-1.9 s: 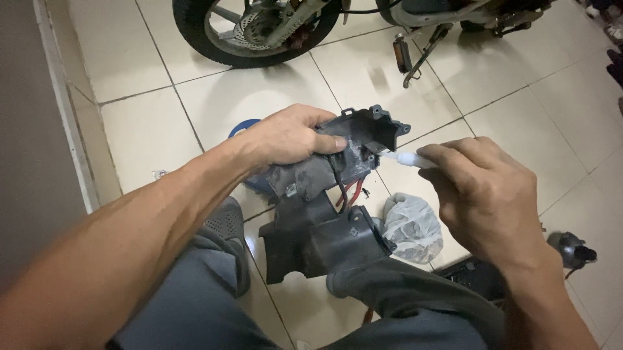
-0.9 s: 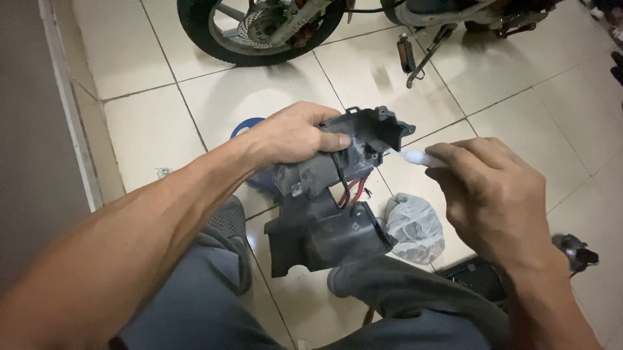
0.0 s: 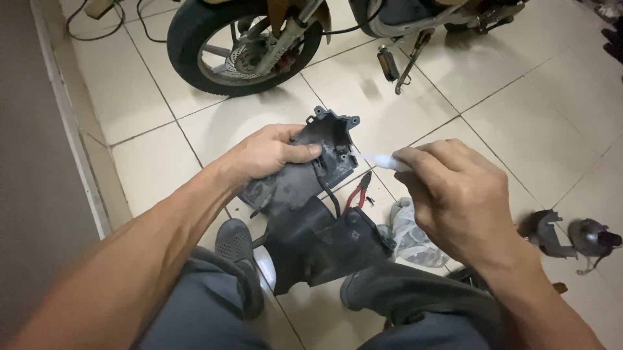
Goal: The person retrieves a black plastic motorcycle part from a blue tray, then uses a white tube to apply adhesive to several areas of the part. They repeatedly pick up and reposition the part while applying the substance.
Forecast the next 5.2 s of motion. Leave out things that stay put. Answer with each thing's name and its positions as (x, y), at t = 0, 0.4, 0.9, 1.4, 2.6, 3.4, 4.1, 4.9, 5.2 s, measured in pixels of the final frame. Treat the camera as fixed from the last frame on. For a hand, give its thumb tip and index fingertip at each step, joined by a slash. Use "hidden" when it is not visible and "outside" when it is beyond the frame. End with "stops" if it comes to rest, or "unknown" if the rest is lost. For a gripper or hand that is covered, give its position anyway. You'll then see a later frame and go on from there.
black plastic motorcycle fairing part: (313, 206) (314, 206) (313, 206) (310, 205) (309, 203) (307, 202) (307, 189) (254, 142) (263, 139)
white glue tube: (387, 162) (387, 159) (382, 159) (387, 159) (388, 159) (402, 152) (402, 169) (343, 189) (344, 189)
left hand: (320, 150)/(324, 150) (323, 151)/(326, 152) (324, 153)/(326, 155) (322, 152)/(324, 153) (322, 151)/(321, 154) (315, 147)/(319, 145) (299, 132)/(298, 126) (227, 116)/(230, 114) (232, 111)/(228, 110)
right hand: (394, 163)/(397, 155) (405, 157)/(396, 151) (398, 157)/(390, 150) (401, 161)/(397, 152) (400, 163)/(399, 153) (407, 169)/(407, 145) (391, 179)/(402, 164) (344, 193)/(342, 189) (343, 188)/(345, 181)

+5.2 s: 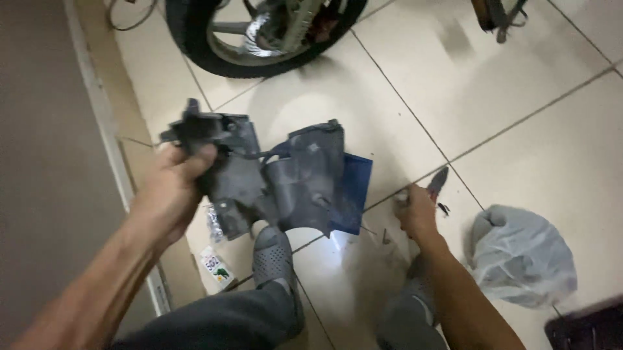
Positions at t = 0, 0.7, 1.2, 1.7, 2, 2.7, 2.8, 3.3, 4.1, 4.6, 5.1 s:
black plastic motorcycle fairing part: (265, 177) (305, 192) (316, 225) (336, 204) (325, 185) (333, 196) (333, 194) (315, 180) (348, 189) (341, 186) (342, 189)
left hand: (213, 148)/(215, 139) (244, 149)/(255, 137) (202, 175)/(236, 172) (258, 216)/(278, 161) (269, 229)/(284, 161) (259, 203)/(277, 182) (254, 208)/(279, 190) (247, 209)/(271, 193) (288, 215)/(305, 194) (276, 216)/(294, 192) (280, 216)/(299, 194)
right hand: (398, 205)/(402, 194) (360, 231)/(374, 172) (381, 245)/(396, 185) (392, 218)/(410, 177) (392, 190)/(400, 185) (378, 199)/(387, 154) (399, 206)/(423, 156) (576, 314)/(573, 313) (507, 265)/(508, 270) (512, 265)/(515, 266) (511, 270)/(514, 274)

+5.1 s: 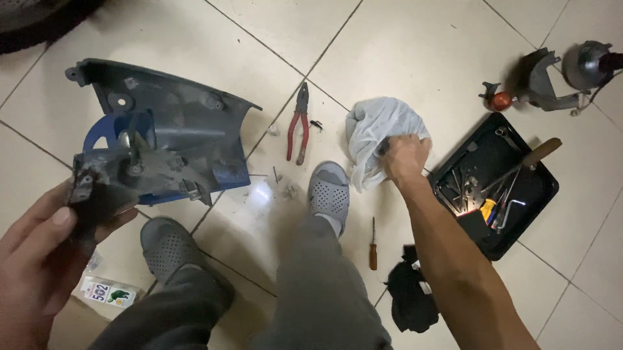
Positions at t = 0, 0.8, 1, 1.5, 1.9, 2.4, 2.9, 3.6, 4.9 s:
black plastic motorcycle fairing part: (156, 143) (155, 150) (151, 154) (107, 174) (97, 175) (101, 170) (93, 170) (78, 174) (85, 165)
left hand: (69, 209)/(99, 171) (64, 222)/(93, 179) (61, 220)/(89, 178) (36, 232)/(84, 181) (30, 235)/(84, 179) (33, 229)/(91, 174) (28, 232)/(88, 173) (20, 236)/(83, 180) (31, 230)/(86, 176)
right hand: (386, 154)/(389, 155) (369, 111)/(372, 105) (236, 144)/(232, 137) (60, 176)/(48, 169) (62, 174)/(54, 171) (75, 171)/(67, 165) (66, 171)/(51, 166) (75, 162)/(64, 156) (92, 185)/(62, 184)

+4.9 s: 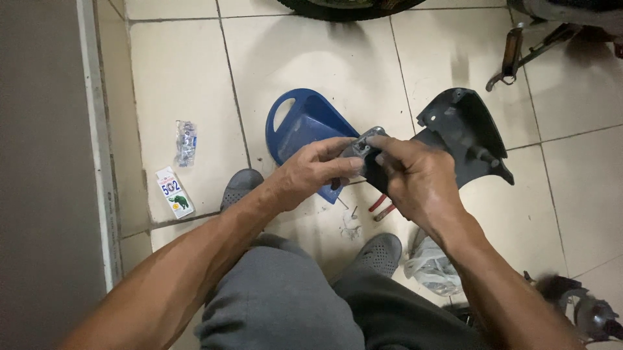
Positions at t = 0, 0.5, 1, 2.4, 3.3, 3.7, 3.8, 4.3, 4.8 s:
black plastic motorcycle fairing part: (419, 154) (418, 155) (417, 156) (416, 158) (372, 106) (369, 112) (371, 112) (374, 108) (382, 110)
left hand: (368, 162)/(368, 144) (364, 161)/(362, 144) (367, 162)/(364, 142) (367, 166)/(365, 150) (314, 111)/(322, 100) (318, 116)/(313, 101) (318, 115)/(315, 99) (331, 112)/(330, 101) (326, 118)/(324, 99)
right hand: (380, 156)/(367, 141) (392, 153)/(386, 139) (374, 157)/(369, 146) (384, 154)/(380, 146) (368, 198)/(361, 181) (346, 181)/(343, 185) (342, 181)/(341, 188) (369, 194)/(379, 192) (381, 188)/(383, 191)

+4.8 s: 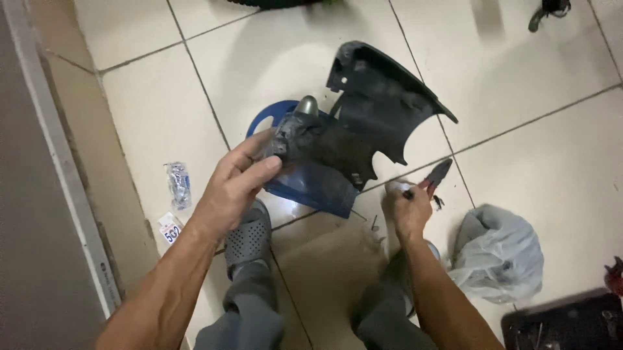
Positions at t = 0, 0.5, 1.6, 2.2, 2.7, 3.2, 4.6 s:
black plastic motorcycle fairing part: (352, 126) (352, 143) (357, 227) (363, 237) (363, 236) (368, 241) (399, 238)
white glue tube: (399, 188) (446, 216) (346, 208) (342, 205) (339, 211) (347, 203) (386, 204)
left hand: (276, 159)/(279, 128) (264, 184)/(272, 137) (272, 272)/(283, 200) (281, 276)/(289, 196) (277, 272)/(287, 195) (279, 278)/(290, 197) (284, 287)/(306, 195)
right hand: (398, 193)/(402, 194) (435, 230)/(436, 209) (381, 220)/(369, 206) (368, 219)/(364, 200) (366, 223)/(355, 201) (380, 216)/(362, 194) (435, 218)/(411, 200)

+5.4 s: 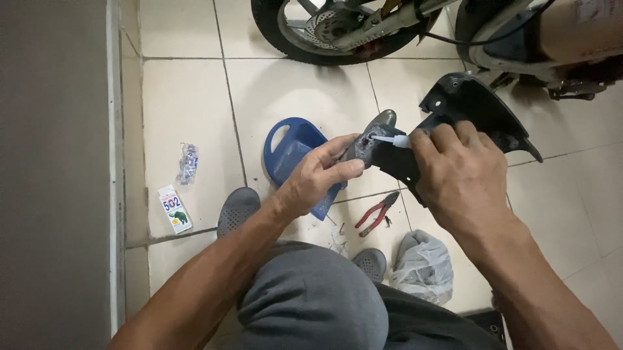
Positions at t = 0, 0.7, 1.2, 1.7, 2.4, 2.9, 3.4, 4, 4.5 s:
black plastic motorcycle fairing part: (428, 138) (430, 139) (427, 139) (397, 132) (370, 99) (355, 93) (380, 103) (394, 121) (389, 129)
white glue tube: (401, 141) (401, 141) (417, 143) (473, 174) (381, 189) (379, 185) (406, 154) (401, 140) (392, 142)
left hand: (365, 163)/(368, 136) (360, 163)/(372, 140) (359, 162)/(371, 141) (338, 145)/(347, 129) (313, 114)/(314, 92) (305, 110)/(305, 90) (339, 130)/(330, 105) (363, 153)/(355, 120) (360, 164)/(349, 129)
right hand: (425, 157)/(415, 141) (418, 152)/(422, 143) (431, 157)/(427, 138) (453, 180)/(467, 175) (373, 191)/(374, 195) (368, 187)/(373, 183) (404, 164)/(405, 153) (418, 141)/(413, 131) (411, 140)/(405, 138)

